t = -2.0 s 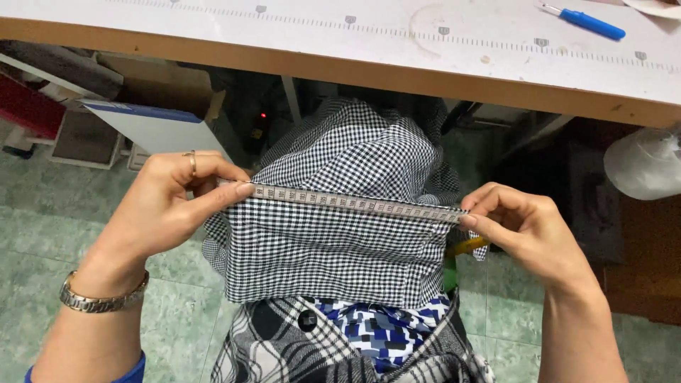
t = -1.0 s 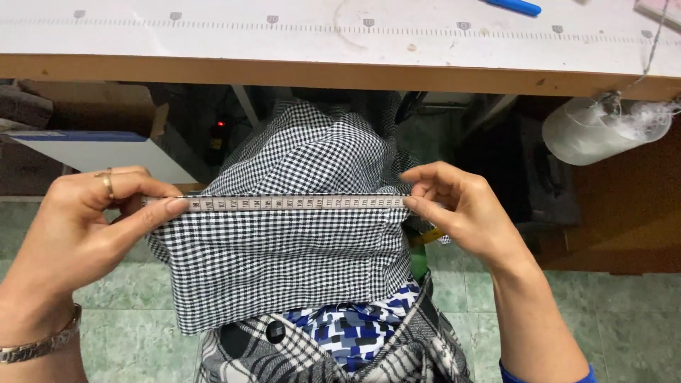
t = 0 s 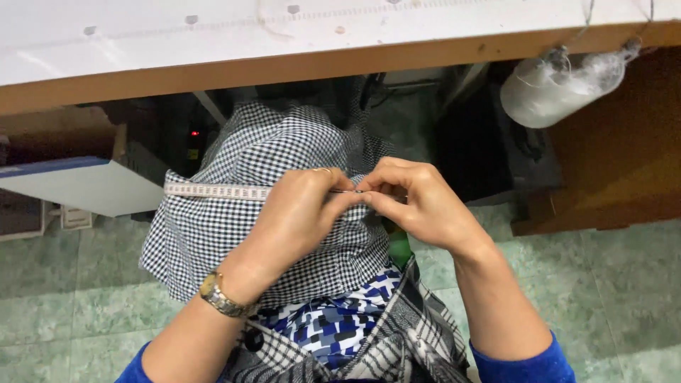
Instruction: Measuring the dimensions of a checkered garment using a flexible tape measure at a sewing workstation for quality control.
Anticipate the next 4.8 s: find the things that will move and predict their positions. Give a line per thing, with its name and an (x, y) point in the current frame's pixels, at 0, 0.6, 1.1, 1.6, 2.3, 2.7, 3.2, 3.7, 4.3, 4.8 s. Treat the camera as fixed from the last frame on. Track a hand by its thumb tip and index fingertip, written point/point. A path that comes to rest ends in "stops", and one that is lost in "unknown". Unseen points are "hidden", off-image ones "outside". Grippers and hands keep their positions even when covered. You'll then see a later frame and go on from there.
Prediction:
black-and-white checkered garment: (271, 202) (308, 200) (311, 201) (246, 211) (248, 207) (234, 210) (268, 201) (266, 203) (264, 197) (261, 197)
flexible tape measure: (261, 194) (343, 188) (333, 190) (236, 210) (214, 232) (216, 228) (253, 217) (246, 225) (245, 213) (242, 213)
left hand: (358, 203)/(355, 197) (273, 159)/(269, 170) (266, 172)/(262, 182) (58, 230)/(48, 248) (69, 223)/(69, 222) unknown
right hand: (365, 199)/(358, 197) (410, 229)/(408, 229) (404, 217)/(392, 208) (411, 196)/(401, 211) (371, 222)/(365, 219) (422, 194)/(422, 202) (404, 188)/(401, 197) (399, 200)/(402, 205) (385, 187)/(381, 186) (372, 183)/(368, 181)

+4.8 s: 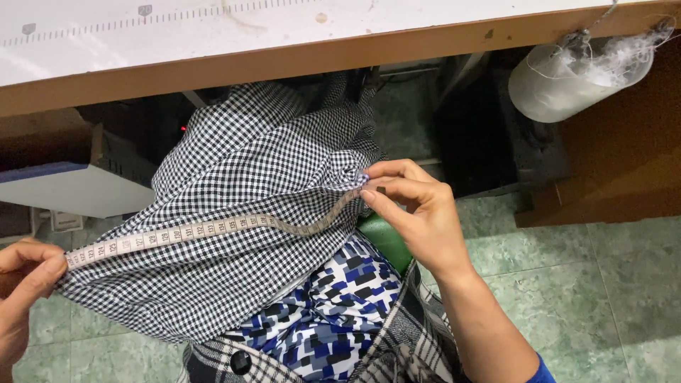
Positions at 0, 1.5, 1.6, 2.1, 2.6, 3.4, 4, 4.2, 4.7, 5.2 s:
black-and-white checkered garment: (243, 207) (243, 204) (243, 205) (245, 205) (239, 217) (192, 233) (182, 241) (178, 242) stops
flexible tape measure: (221, 227) (222, 220) (222, 220) (227, 219) (226, 215) (118, 238) (126, 248) (135, 258) (142, 263) (153, 249)
left hand: (61, 261)/(65, 262) (42, 254)/(48, 249) (45, 250)/(50, 250) (49, 254)/(54, 255) (44, 261)/(45, 271) (16, 267)/(29, 275) (6, 272)/(24, 280) (0, 278)/(24, 283) (15, 275)/(32, 278) (19, 279)/(36, 282)
right hand: (363, 194)/(359, 192) (386, 190)/(389, 201) (384, 192)/(385, 201) (385, 184)/(389, 194) (382, 177)/(381, 178) (242, 186)/(211, 192) (245, 259)/(224, 247) (242, 235)/(262, 261) (248, 255)/(263, 272) (260, 222)/(277, 228)

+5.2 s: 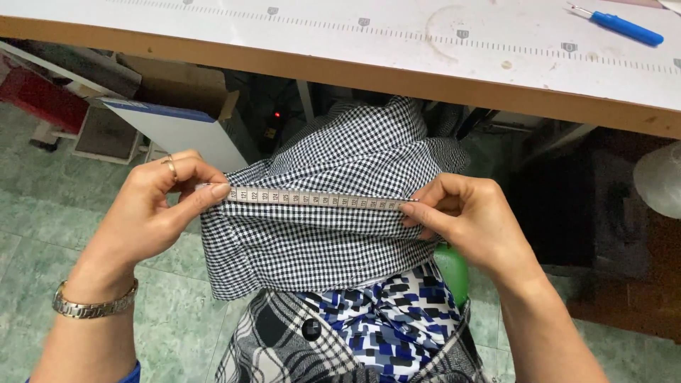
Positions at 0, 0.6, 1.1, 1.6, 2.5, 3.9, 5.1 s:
black-and-white checkered garment: (335, 202) (334, 202) (350, 205) (389, 199) (397, 194) (393, 192) (386, 190)
flexible tape measure: (317, 200) (316, 199) (340, 199) (431, 213) (431, 208) (434, 211) (358, 195)
left hand: (223, 187)/(226, 194) (224, 188)/(225, 194) (291, 180)/(291, 146) (416, 217)/(414, 207) (412, 201)/(411, 195) (411, 214)/(405, 205) (469, 222)/(470, 188)
right hand: (403, 209)/(416, 219) (402, 208)/(426, 213) (399, 206)/(403, 212) (457, 224)/(456, 209) (482, 216)/(484, 200) (490, 215)/(493, 220) (477, 222)/(478, 220)

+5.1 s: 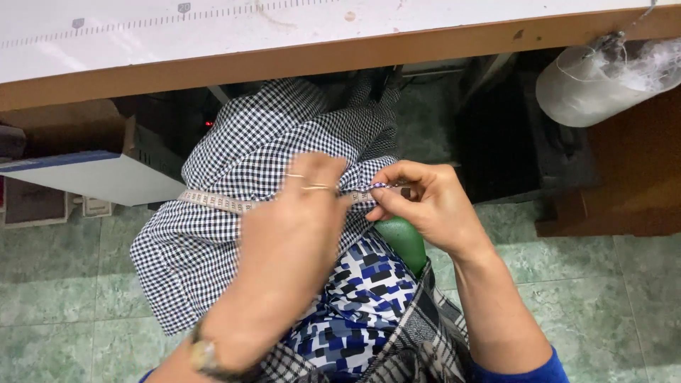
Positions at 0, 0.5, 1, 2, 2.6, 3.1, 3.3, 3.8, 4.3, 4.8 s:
flexible tape measure: (234, 205) (249, 202) (245, 201) (239, 203) stops
left hand: (353, 200)/(343, 163) (358, 193)/(364, 190) (352, 186)/(359, 186) (344, 185)/(355, 179) (336, 182)/(347, 183) (345, 190)/(353, 185) (348, 187)/(356, 182) (347, 189)/(353, 181) (348, 196)/(357, 181) (347, 201)/(351, 179)
right hand: (371, 194)/(373, 191) (376, 193)/(377, 166) (368, 203)/(370, 200) (363, 185)/(357, 189) (364, 189)/(366, 175) (372, 186)/(368, 185) (366, 194)/(364, 188) (365, 197)/(366, 184) (364, 197)/(369, 188) (357, 200)/(361, 187)

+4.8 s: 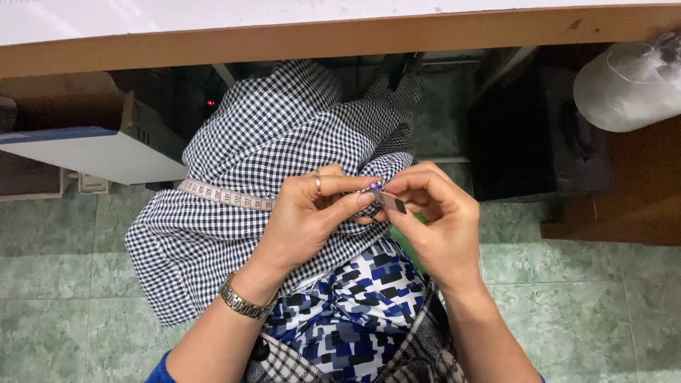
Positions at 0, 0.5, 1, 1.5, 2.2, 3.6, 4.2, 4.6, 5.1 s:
black-and-white checkered garment: (268, 176) (265, 180) (256, 180) (255, 180) (253, 181) (244, 197) (235, 229) (234, 236) (271, 210)
flexible tape measure: (250, 201) (250, 201) (245, 202) (244, 203) (244, 202) (247, 206) (306, 211) (296, 205) (337, 277)
left hand: (370, 202)/(376, 177) (372, 199)/(377, 184) (369, 202)/(372, 192) (368, 208)/(371, 198) (366, 210)/(371, 200) (367, 212)/(371, 205) (232, 236)/(231, 233) (171, 230)/(175, 215) (260, 307)/(257, 302)
right hand: (381, 200)/(387, 187) (385, 196)/(386, 188) (383, 199)/(389, 194) (382, 203)/(389, 202) (380, 207)/(387, 204) (380, 220)/(384, 180) (443, 195)/(431, 185) (432, 186)/(418, 172) (433, 272)/(430, 274)

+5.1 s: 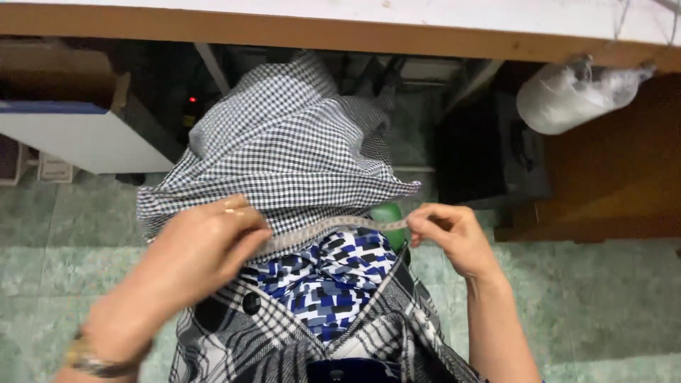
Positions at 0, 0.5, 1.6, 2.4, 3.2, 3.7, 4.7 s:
black-and-white checkered garment: (282, 160) (287, 162) (290, 167) (290, 167) (290, 167) (307, 162) (320, 153)
flexible tape measure: (332, 222) (370, 233) (273, 224) (321, 230) (321, 225) (351, 226) (344, 227)
left hand: (269, 240)/(264, 239) (390, 189)/(388, 173) (96, 161)/(83, 92) (241, 267)/(263, 182) (212, 264)/(210, 202) (331, 117)/(334, 115) (406, 69)/(411, 66)
right hand: (410, 223)/(407, 227) (408, 217)/(406, 218) (437, 229)/(446, 243) (382, 243)/(386, 253) (437, 236)/(431, 244) (413, 230)/(411, 227) (408, 170)/(414, 184)

